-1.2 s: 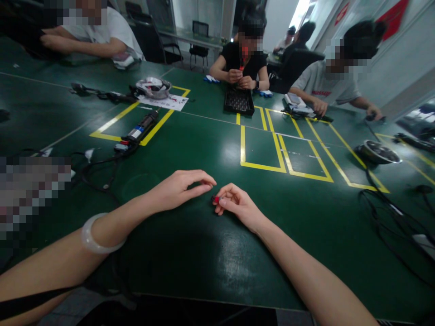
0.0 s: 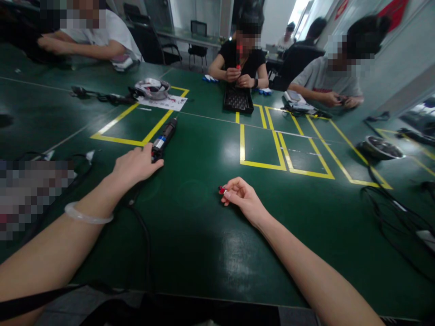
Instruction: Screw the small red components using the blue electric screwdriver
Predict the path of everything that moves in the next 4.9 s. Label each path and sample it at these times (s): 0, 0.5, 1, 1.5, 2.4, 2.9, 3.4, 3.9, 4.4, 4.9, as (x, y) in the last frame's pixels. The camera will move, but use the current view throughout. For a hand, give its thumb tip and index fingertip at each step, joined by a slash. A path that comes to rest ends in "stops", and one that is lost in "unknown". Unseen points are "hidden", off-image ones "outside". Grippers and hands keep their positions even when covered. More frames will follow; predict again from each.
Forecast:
blue and black electric screwdriver: (160, 142) (207, 166) (222, 181) (222, 181) (193, 155) (146, 135) stops
small red component: (222, 191) (217, 193) (212, 200) (213, 199) (186, 171) (143, 150) (141, 145) (216, 194) (219, 199) (218, 197)
left hand: (166, 158)/(150, 150) (202, 187)/(198, 167) (212, 204)/(214, 180) (216, 201)/(213, 179) (191, 172)/(192, 154) (152, 152)/(141, 136) (148, 147)/(137, 145) (215, 198)/(218, 190) (218, 203)/(217, 200) (216, 201)/(218, 196)
right hand: (224, 193)/(227, 189) (217, 198)/(219, 194) (213, 205)/(211, 204) (217, 200)/(212, 200) (226, 196)/(223, 198) (226, 198)/(222, 199) (226, 198)/(222, 199) (219, 198)/(218, 198) (220, 197)/(220, 204) (220, 199)/(220, 196)

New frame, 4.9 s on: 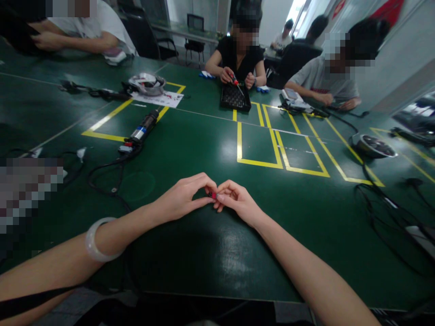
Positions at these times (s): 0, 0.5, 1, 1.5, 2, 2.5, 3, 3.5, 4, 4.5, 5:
blue and black electric screwdriver: (139, 132) (139, 132) (138, 133) (167, 147) (210, 174) (215, 182) (216, 180) (177, 148) (134, 132) stops
small red component: (214, 196) (215, 195) (214, 196) (215, 194) (211, 198) (208, 201) (207, 199) (170, 162) (131, 147) (130, 141) (211, 194)
left hand: (213, 200)/(215, 194) (158, 150)/(144, 134) (146, 151)/(132, 144) (172, 167)/(160, 157) (203, 198)/(202, 175) (208, 208)/(209, 179) (211, 202)/(208, 184) (178, 164)/(166, 152) (141, 145)/(123, 136) (137, 142)/(124, 141) (209, 195)/(209, 191)
right hand: (216, 197)/(217, 195) (215, 202)/(215, 192) (215, 202)/(216, 190) (215, 198)/(219, 195) (212, 203)/(213, 203) (212, 206)/(209, 207) (217, 200)/(212, 198) (222, 198)/(217, 199) (221, 198)/(217, 201) (221, 199)/(217, 201) (213, 203)/(213, 201)

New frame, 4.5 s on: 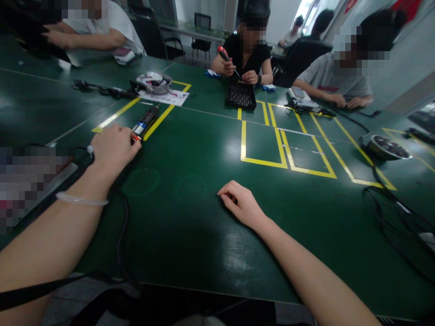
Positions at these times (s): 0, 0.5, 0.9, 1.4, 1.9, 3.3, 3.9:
blue and black electric screwdriver: (140, 128) (140, 128) (140, 128) (140, 128) (140, 128) hidden (206, 167)
small red component: (136, 138) (213, 191) (216, 195) (216, 196) (214, 199) (216, 193) (214, 195)
left hand: (143, 139)/(131, 137) (211, 192)/(211, 188) (214, 194)/(214, 196) (213, 200)/(214, 196) (213, 203)/(214, 202) unknown
right hand: (223, 197)/(219, 199) (215, 200)/(216, 198) (213, 202)/(216, 199) (212, 204)/(216, 199) (213, 204)/(218, 197) (217, 199)/(219, 193) (214, 202)/(216, 200)

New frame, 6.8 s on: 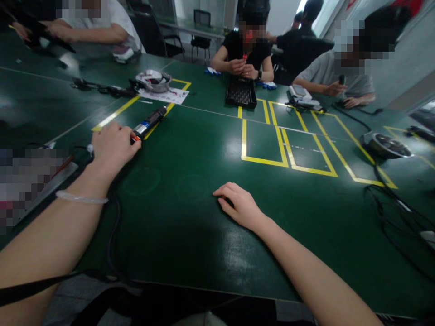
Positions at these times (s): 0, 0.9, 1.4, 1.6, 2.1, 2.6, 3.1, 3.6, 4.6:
small red component: (135, 141) (135, 130) (136, 129) (140, 131) (143, 131) (128, 136) (135, 141) (141, 138) (137, 140)
left hand: (143, 141)/(132, 138) (141, 134)/(136, 130) (144, 136)/(138, 127) (144, 136)/(142, 127) (144, 135)/(145, 127) (136, 138)/(133, 130) (140, 143)/(137, 138) (145, 142)/(141, 139) (148, 142)/(134, 126)

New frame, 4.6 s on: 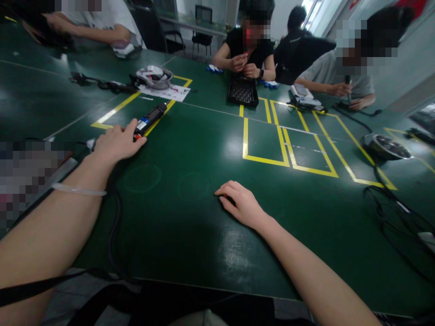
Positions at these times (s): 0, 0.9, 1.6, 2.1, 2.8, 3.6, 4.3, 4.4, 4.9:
blue and black electric screwdriver: (142, 125) (143, 125) (143, 125) (143, 125) (149, 128) (216, 172) (217, 175) stops
small red component: (137, 137) (183, 152) (218, 192) (219, 193) (218, 193) (219, 194) (211, 195) stops
left hand: (148, 139)/(134, 122) (185, 157)/(183, 152) (218, 199)/(222, 189) (210, 187)/(212, 180) (153, 145)/(137, 134) (208, 198)/(208, 174) (211, 202)/(211, 175) (212, 203)/(211, 175) (214, 198)/(212, 174)
right hand: (221, 198)/(215, 198) (223, 196)/(217, 195) (218, 195)/(221, 195) (221, 194)/(222, 192) (220, 196)/(223, 192) (219, 200)/(220, 197) (215, 201)/(211, 201) (214, 200)/(212, 201) (217, 200)/(211, 196)

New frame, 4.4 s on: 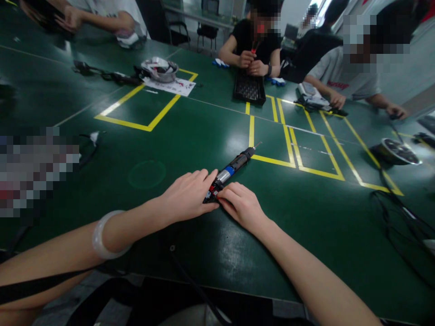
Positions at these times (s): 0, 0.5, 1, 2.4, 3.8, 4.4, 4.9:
blue and black electric screwdriver: (226, 174) (227, 175) (199, 147) (148, 118) (148, 118) (145, 119) (156, 124)
small red component: (217, 195) (219, 196) (190, 163) (139, 125) (226, 194) (225, 193) (230, 187)
left hand: (217, 202)/(217, 173) (220, 197)/(218, 173) (197, 167)/(187, 146) (148, 129)/(138, 126) (225, 200)/(225, 194) (156, 133)/(139, 116) (158, 143)/(146, 134)
right hand: (220, 199)/(217, 200) (223, 199)/(218, 196) (231, 195)/(226, 195) (231, 195)/(226, 198) (231, 190)/(228, 194) (228, 195)/(229, 191) (230, 192)/(230, 182)

